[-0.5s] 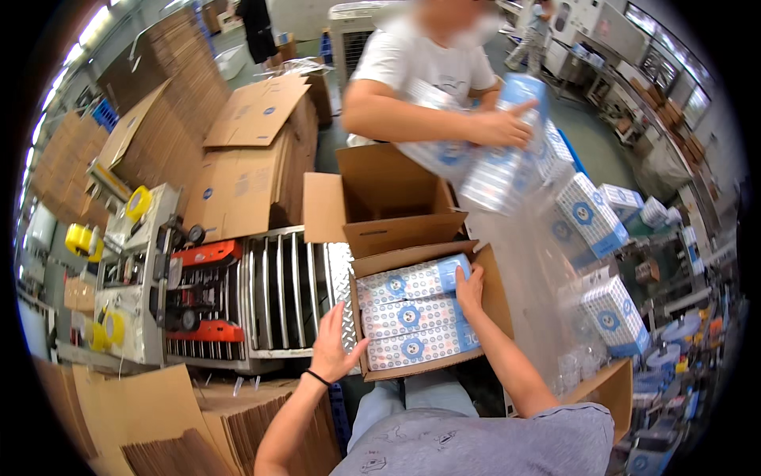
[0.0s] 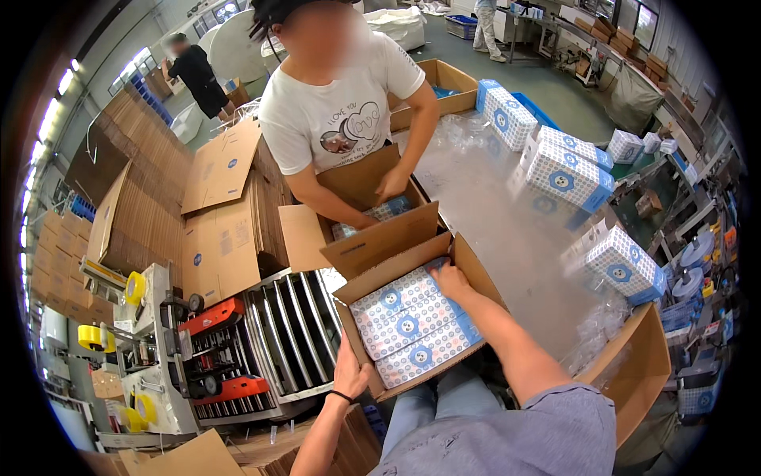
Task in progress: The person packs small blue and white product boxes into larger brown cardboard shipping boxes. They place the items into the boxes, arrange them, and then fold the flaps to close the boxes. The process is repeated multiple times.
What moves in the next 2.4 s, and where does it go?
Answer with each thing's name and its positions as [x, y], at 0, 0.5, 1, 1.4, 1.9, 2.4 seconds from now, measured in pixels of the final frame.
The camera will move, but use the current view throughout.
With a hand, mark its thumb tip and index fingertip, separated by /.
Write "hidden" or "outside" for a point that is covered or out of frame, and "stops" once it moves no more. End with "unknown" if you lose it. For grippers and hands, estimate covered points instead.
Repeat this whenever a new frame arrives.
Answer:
brown cardboard shipping box: [411, 318] [414, 324] [420, 327] [414, 324] [402, 332] [272, 321]
left hand: [365, 365]/[342, 331] [437, 351]/[427, 321] [440, 339]/[440, 318] [388, 339]/[375, 319] [354, 320]/[350, 305] [267, 314]/[252, 302]
right hand: [429, 276]/[442, 274] [470, 316]/[459, 304] [456, 311]/[437, 305] [447, 298]/[438, 300] [464, 301]/[461, 296] [328, 298]/[336, 291]

